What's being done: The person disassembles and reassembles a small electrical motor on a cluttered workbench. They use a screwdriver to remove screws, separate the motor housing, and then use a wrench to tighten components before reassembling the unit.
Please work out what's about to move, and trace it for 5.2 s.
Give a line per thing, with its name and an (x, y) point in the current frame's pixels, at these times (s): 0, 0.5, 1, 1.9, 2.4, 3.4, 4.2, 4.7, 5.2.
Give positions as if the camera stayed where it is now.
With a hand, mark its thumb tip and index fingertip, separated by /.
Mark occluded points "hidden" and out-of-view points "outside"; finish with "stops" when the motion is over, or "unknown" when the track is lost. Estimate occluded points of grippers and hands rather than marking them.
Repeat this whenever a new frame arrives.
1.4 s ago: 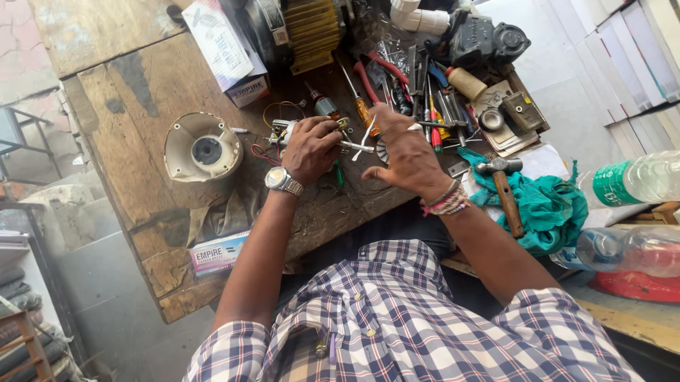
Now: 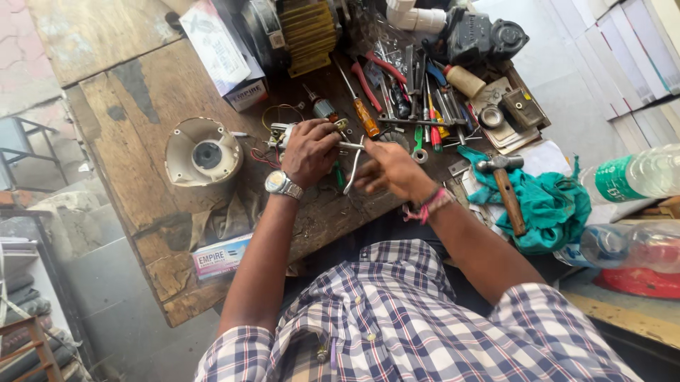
right hand: (372, 145)/(362, 145) (363, 139)/(375, 134) (364, 143)/(357, 153) (366, 142)/(348, 125) (366, 168)/(346, 136) (369, 165)/(351, 134) (364, 155)/(342, 147) (357, 175)/(357, 118) (355, 155)/(358, 124)

